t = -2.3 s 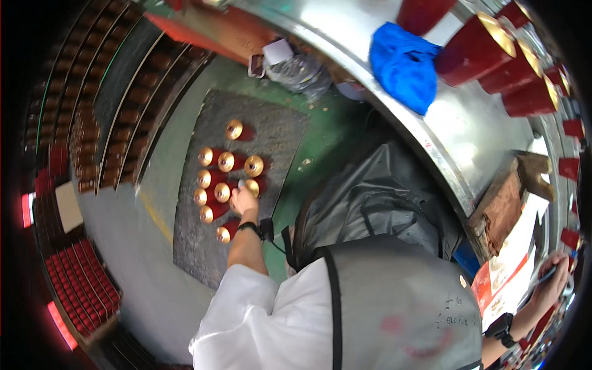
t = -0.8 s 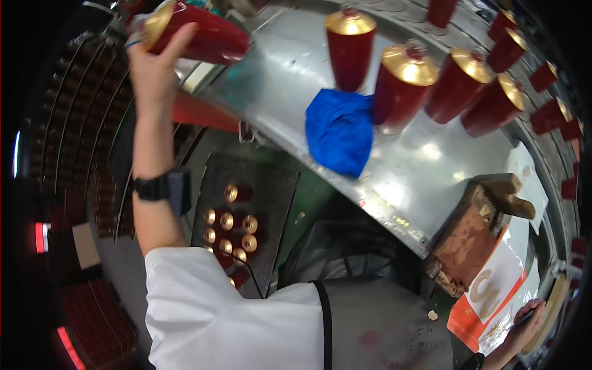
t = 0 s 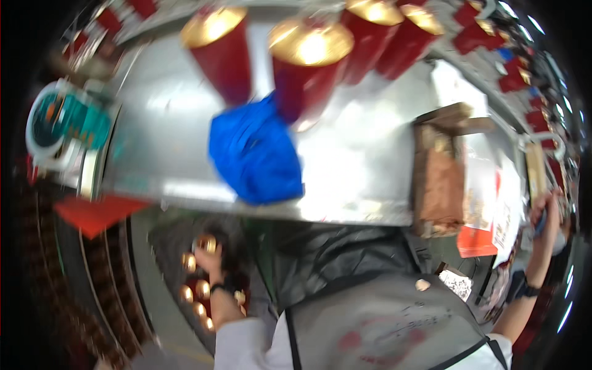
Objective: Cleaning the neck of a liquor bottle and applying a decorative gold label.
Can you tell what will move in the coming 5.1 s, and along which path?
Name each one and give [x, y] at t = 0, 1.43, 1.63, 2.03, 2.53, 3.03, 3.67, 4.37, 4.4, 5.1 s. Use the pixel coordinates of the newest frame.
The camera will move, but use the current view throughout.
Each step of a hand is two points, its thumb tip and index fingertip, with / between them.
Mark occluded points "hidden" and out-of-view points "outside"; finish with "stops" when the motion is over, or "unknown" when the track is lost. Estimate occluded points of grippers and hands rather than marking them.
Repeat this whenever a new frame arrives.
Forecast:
red bottle with gold shoulder: hidden hidden hidden [496, 194] [389, 153] [410, 168] [426, 159] [424, 142] stops
red bottle with gold shoulder: [211, 244] [217, 262] stops
C-shaped gold label: [466, 208] [466, 208] [466, 208] [466, 208] [459, 198] [463, 159] [491, 136] [521, 165] [521, 166] [508, 168]
dark blue scraper: [540, 222] hidden hidden [503, 234] [480, 222] [483, 170] [501, 174] [530, 181] [531, 181] [516, 202]
left hand: [221, 246]/[202, 240] [228, 360]/[231, 313] [421, 316]/[410, 116] [465, 214]/[459, 126] [392, 181]/[357, 100] [411, 210]/[378, 98] [421, 195]/[398, 95] [409, 70]/[439, 90] [408, 70]/[439, 90] [430, 161]/[401, 93]

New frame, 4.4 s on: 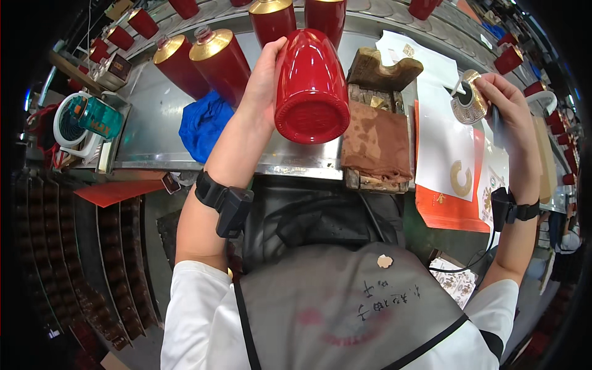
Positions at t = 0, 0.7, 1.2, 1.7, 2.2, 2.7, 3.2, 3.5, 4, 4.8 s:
C-shaped gold label: [469, 98] [434, 94] [384, 90] [316, 97] [311, 87] [310, 99] [310, 99] [311, 97] [311, 98] [318, 101]
dark blue scraper: [495, 118] [466, 136] [426, 137] [379, 140] [359, 130] [355, 132] [356, 130] [356, 128] [357, 130] [360, 131]
left hand: [283, 38]/[315, 42] [332, 105]/[278, 56] [332, 130]/[275, 63] [263, 118]/[259, 53] [286, 103]/[252, 45] [287, 93]/[259, 59] [289, 93]/[260, 51] [289, 91]/[259, 48] [286, 92]/[257, 45] [279, 90]/[254, 44]
right hand: [480, 78]/[472, 82] [447, 84]/[441, 84] [398, 92]/[385, 68] [326, 83]/[311, 46] [333, 91]/[329, 52] [331, 88]/[326, 50] [334, 86]/[326, 53] [339, 85]/[328, 52] [335, 87]/[326, 52] [336, 91]/[326, 55]

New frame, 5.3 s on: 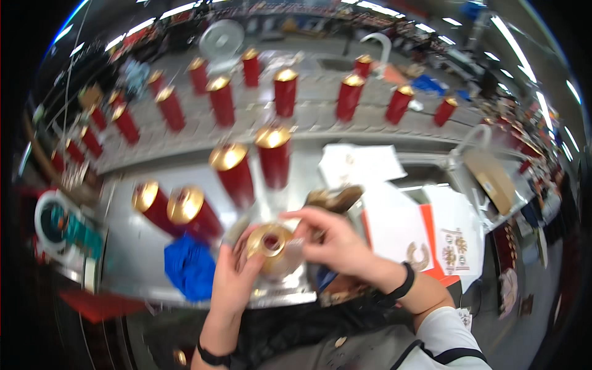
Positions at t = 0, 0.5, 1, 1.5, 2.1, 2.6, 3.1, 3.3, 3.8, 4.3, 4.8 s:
red bottle with gold shoulder: [275, 252] [284, 253] [273, 253] [273, 253] [252, 253] [249, 250] [250, 244] [249, 243] [247, 241] [252, 237] [254, 236]
C-shaped gold label: [282, 256] [291, 255] [289, 257] [277, 256] [254, 259] [249, 253] [249, 246] [248, 246] [247, 248] [248, 243] [249, 242]
dark blue scraper: [325, 277] [335, 276] [330, 276] [319, 276] [295, 274] [292, 269] [290, 249] [291, 249] [294, 258] [288, 253] [291, 252]
left hand: [261, 254]/[246, 223] [260, 242]/[256, 221] [290, 293]/[272, 266] unknown
right hand: [300, 249]/[284, 217] [306, 251]/[292, 217] [298, 252]/[285, 219] [287, 255]/[273, 219] [272, 247]/[264, 238] [258, 240]/[255, 227] [252, 224]/[252, 225] [252, 226]/[252, 226] [258, 237]/[253, 230] [252, 224]/[255, 224] [257, 223]/[258, 220]

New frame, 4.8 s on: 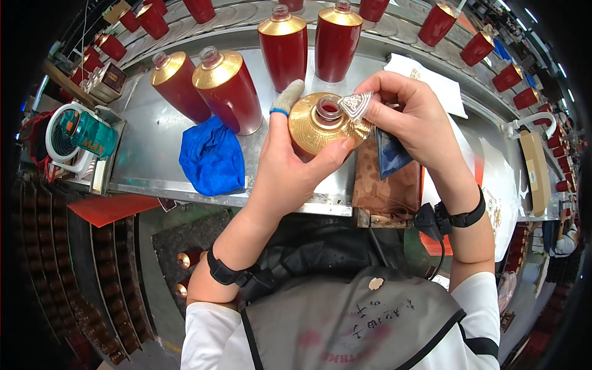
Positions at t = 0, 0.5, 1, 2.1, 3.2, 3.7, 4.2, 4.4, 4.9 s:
red bottle with gold shoulder: [325, 128] [324, 131] [329, 129] [337, 127] [322, 130] [315, 132] [313, 133] [317, 135] [319, 136]
dark blue scraper: [392, 154] [387, 149] [398, 149] [396, 167] [397, 157] stops
left hand: [346, 140]/[302, 91] [322, 124]/[311, 93] [322, 123]/[314, 98] [334, 143]/[317, 100] [344, 133]/[303, 87] [350, 141]/[302, 83] [354, 145]/[297, 80] [350, 149]/[305, 73] [356, 154]/[310, 74]
right hand: [357, 103]/[355, 102] [355, 101]/[351, 99] [366, 98]/[356, 93] [363, 116]/[363, 82] [354, 109]/[347, 98] [358, 105]/[355, 104] stops

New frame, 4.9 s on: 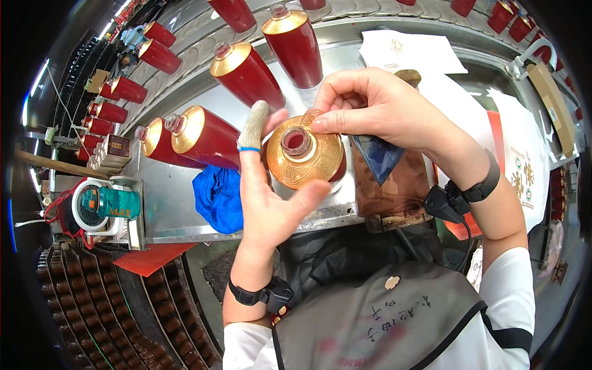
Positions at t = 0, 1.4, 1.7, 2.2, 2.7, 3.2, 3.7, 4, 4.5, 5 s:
red bottle with gold shoulder: [306, 154] [303, 151] [301, 153] [301, 155] [290, 153] stops
C-shaped gold label: [306, 161] [304, 161] [305, 161] [303, 162] [292, 161] stops
dark blue scraper: [377, 158] [382, 176] [382, 179] [386, 171] [366, 195] [364, 197] [368, 198] [368, 193] [368, 192] [370, 198]
left hand: [328, 178]/[262, 108] [326, 194]/[266, 103] [314, 163]/[265, 108] [323, 180]/[249, 114] [306, 177]/[260, 116] [307, 185]/[260, 115] unknown
right hand: [317, 127]/[320, 123] [324, 143]/[330, 136] [322, 141]/[329, 137] [329, 129]/[331, 116] [308, 163]/[301, 123] [302, 173]/[288, 121] [306, 174]/[292, 125] [304, 168]/[284, 116] [304, 153]/[292, 127] [311, 179]/[293, 124]

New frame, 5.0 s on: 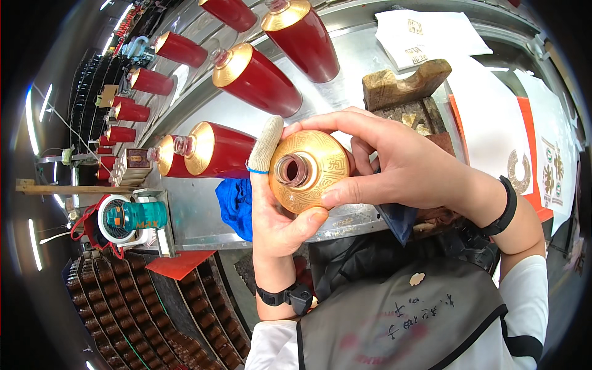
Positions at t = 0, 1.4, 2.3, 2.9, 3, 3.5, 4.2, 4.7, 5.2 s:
C-shaped gold label: [312, 179] [313, 179] [320, 179] [315, 177] [315, 176] [319, 171] [316, 170] [318, 173] [318, 162]
dark blue scraper: [399, 221] [400, 221] [403, 202] [394, 199] [393, 197] [392, 195] [392, 194] [411, 165] [327, 206]
left hand: [329, 211]/[271, 124] [329, 214]/[275, 122] [323, 189]/[284, 133] [291, 190]/[286, 129] [300, 193]/[285, 130] [328, 198]/[291, 134] [318, 196]/[298, 137] [337, 207]/[277, 136] [358, 194]/[283, 123]
right hand: [333, 205]/[309, 137] [329, 198]/[301, 133] [332, 180]/[314, 133] [326, 170]/[307, 127] [325, 166]/[306, 124] [327, 169]/[309, 128] [327, 166]/[309, 127] [352, 110]/[332, 101] [367, 208]/[323, 208]

